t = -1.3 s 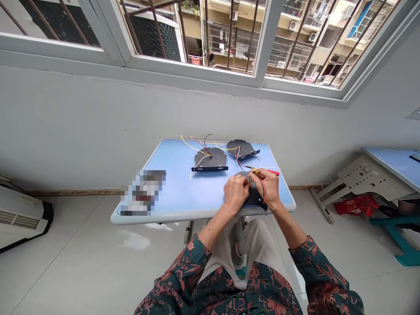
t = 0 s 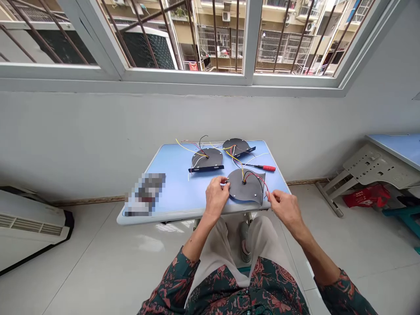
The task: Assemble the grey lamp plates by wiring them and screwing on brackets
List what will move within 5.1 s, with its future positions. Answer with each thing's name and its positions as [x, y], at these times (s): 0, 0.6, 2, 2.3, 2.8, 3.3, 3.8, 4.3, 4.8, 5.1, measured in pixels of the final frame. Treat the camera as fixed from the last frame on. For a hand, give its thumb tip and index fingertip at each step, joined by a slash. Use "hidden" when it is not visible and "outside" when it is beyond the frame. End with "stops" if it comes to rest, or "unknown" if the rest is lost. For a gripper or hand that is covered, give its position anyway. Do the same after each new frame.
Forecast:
dark grey lamp plate with wires and bracket: [245, 186] [250, 187] [235, 187] [234, 184] [238, 182] [248, 171] [281, 183] [319, 206] stops
left hand: [227, 184]/[228, 180] [234, 179]/[238, 180] [227, 200]/[231, 178] [230, 198]/[231, 180] [236, 192]/[235, 178] [246, 177]/[244, 168] [281, 193]/[275, 180] [323, 219]/[315, 202] [322, 228]/[310, 203] [326, 235]/[308, 206]
right hand: [267, 191]/[272, 202] [267, 193]/[273, 196] [240, 185]/[247, 181] [235, 183]/[243, 183] [244, 183]/[246, 178] [277, 180]/[276, 179] [289, 182]/[284, 182] [324, 204]/[318, 206] [323, 207]/[321, 206] [326, 209]/[322, 207]

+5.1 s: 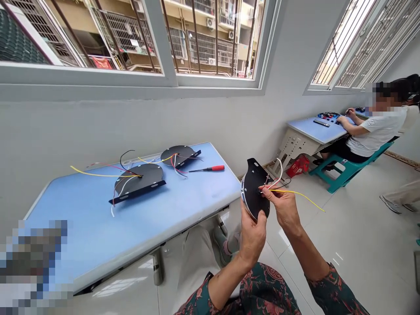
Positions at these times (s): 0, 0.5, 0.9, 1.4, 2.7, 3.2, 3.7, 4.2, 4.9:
dark grey lamp plate with wires and bracket: [256, 190] [256, 191] [265, 192] [305, 212] [164, 205] [169, 196] [170, 196] [173, 194] [169, 196]
red-handled screwdriver: [211, 169] [211, 169] [211, 169] [211, 169] [211, 169] [211, 169] [215, 168] [226, 184] [197, 171]
left hand: [265, 209]/[251, 191] [264, 208]/[250, 191] [269, 206]/[256, 191] [315, 231]/[296, 203] [151, 211]/[154, 203] [161, 201]/[155, 196] [151, 209]/[144, 198] [168, 196]/[167, 194] [157, 201]/[158, 199]
right hand: [261, 188]/[260, 188] [262, 190]/[261, 189] [269, 191]/[270, 192] [308, 204]/[303, 213] [169, 193]/[168, 200] [191, 185]/[186, 187] [217, 168]/[217, 168] [227, 183]/[228, 179] [194, 169]/[196, 167]

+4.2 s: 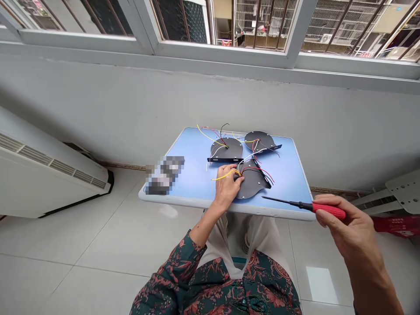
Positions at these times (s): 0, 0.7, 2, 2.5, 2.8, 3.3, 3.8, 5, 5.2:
red-handled screwdriver: [310, 207] [285, 174] [272, 167] [269, 162] stops
left hand: [241, 177]/[242, 176] [235, 179]/[237, 178] [248, 197]/[251, 191] [263, 179]/[265, 179] [264, 179]/[260, 182] [265, 180]/[259, 182] stops
right hand: [315, 209]/[317, 202] [284, 171]/[287, 170] [268, 167]/[277, 169] [266, 155]/[272, 160] [265, 156]/[268, 154] [268, 157]/[272, 155] [272, 155]/[271, 153] [269, 160]/[265, 160] [272, 155]/[268, 153]

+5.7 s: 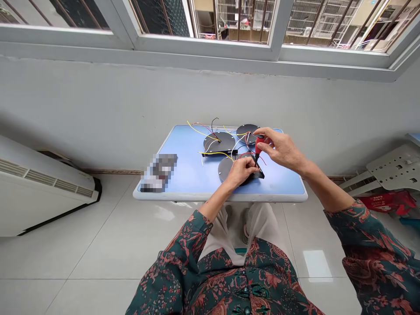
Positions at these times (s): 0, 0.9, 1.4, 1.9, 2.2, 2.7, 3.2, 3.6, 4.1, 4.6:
red-handled screwdriver: [258, 151] [258, 152] [254, 155] [242, 166] [242, 166] [240, 166] [238, 163] [235, 165] [239, 161] [234, 162]
left hand: [258, 169]/[252, 170] [234, 174]/[238, 171] [232, 178]/[237, 175] [233, 181]/[239, 179] [233, 181]/[239, 180] [233, 181]/[239, 180] [240, 180]/[239, 183] [238, 182]/[239, 184] [240, 179]/[241, 183] [240, 178]/[243, 180]
right hand: [259, 145]/[252, 140] [263, 148]/[252, 136] [257, 148]/[254, 139] [245, 159]/[242, 153] [247, 158]/[243, 152] [246, 160]/[238, 154] [235, 159]/[234, 153] [238, 161]/[230, 161] [232, 155]/[236, 150] [231, 151]/[239, 152]

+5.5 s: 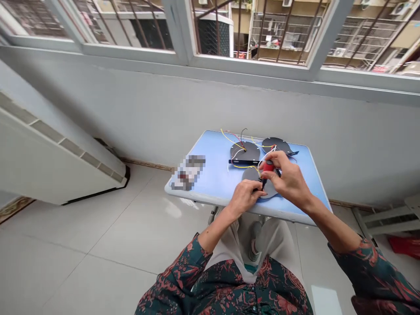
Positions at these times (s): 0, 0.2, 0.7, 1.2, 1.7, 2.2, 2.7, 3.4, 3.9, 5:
dark grey lamp plate with wires and bracket: [261, 182] [263, 182] [263, 182] [263, 182] [263, 182] [270, 184] [278, 183] stops
red-handled screwdriver: [266, 174] [269, 173] [271, 177] [274, 177] [280, 170] [295, 182] [336, 201] [288, 178] [285, 179] [275, 175]
left hand: [265, 192]/[262, 195] [265, 192]/[260, 195] [264, 194]/[263, 196] [263, 194]/[262, 196] [245, 178]/[246, 174] [250, 186]/[252, 177] [256, 191]/[259, 183] [260, 193]/[266, 190] [260, 193]/[266, 192] [270, 188]/[269, 192]
right hand: [266, 171]/[264, 162] [270, 171]/[263, 164] [277, 171]/[265, 171] [274, 171]/[274, 166] [288, 167]/[288, 156] [296, 189]/[296, 189] [326, 173]/[321, 177] [297, 168]/[295, 166] [292, 169]/[290, 167] [271, 169]/[273, 170]

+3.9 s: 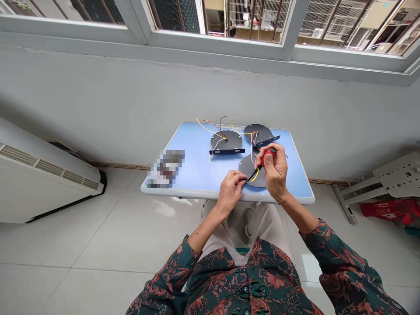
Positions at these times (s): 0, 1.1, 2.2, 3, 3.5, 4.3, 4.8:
red-handled screwdriver: [261, 164] [252, 161] [253, 158] [257, 158] [251, 159] [257, 155] [257, 157]
left hand: [242, 181]/[248, 179] [251, 175]/[250, 179] [252, 177]/[255, 175] stops
right hand: [266, 152]/[265, 151] [247, 154]/[249, 156] [258, 153]/[248, 158] [254, 150]/[256, 150] [252, 153]/[255, 152] [254, 154]/[256, 153] [257, 154]/[253, 154]

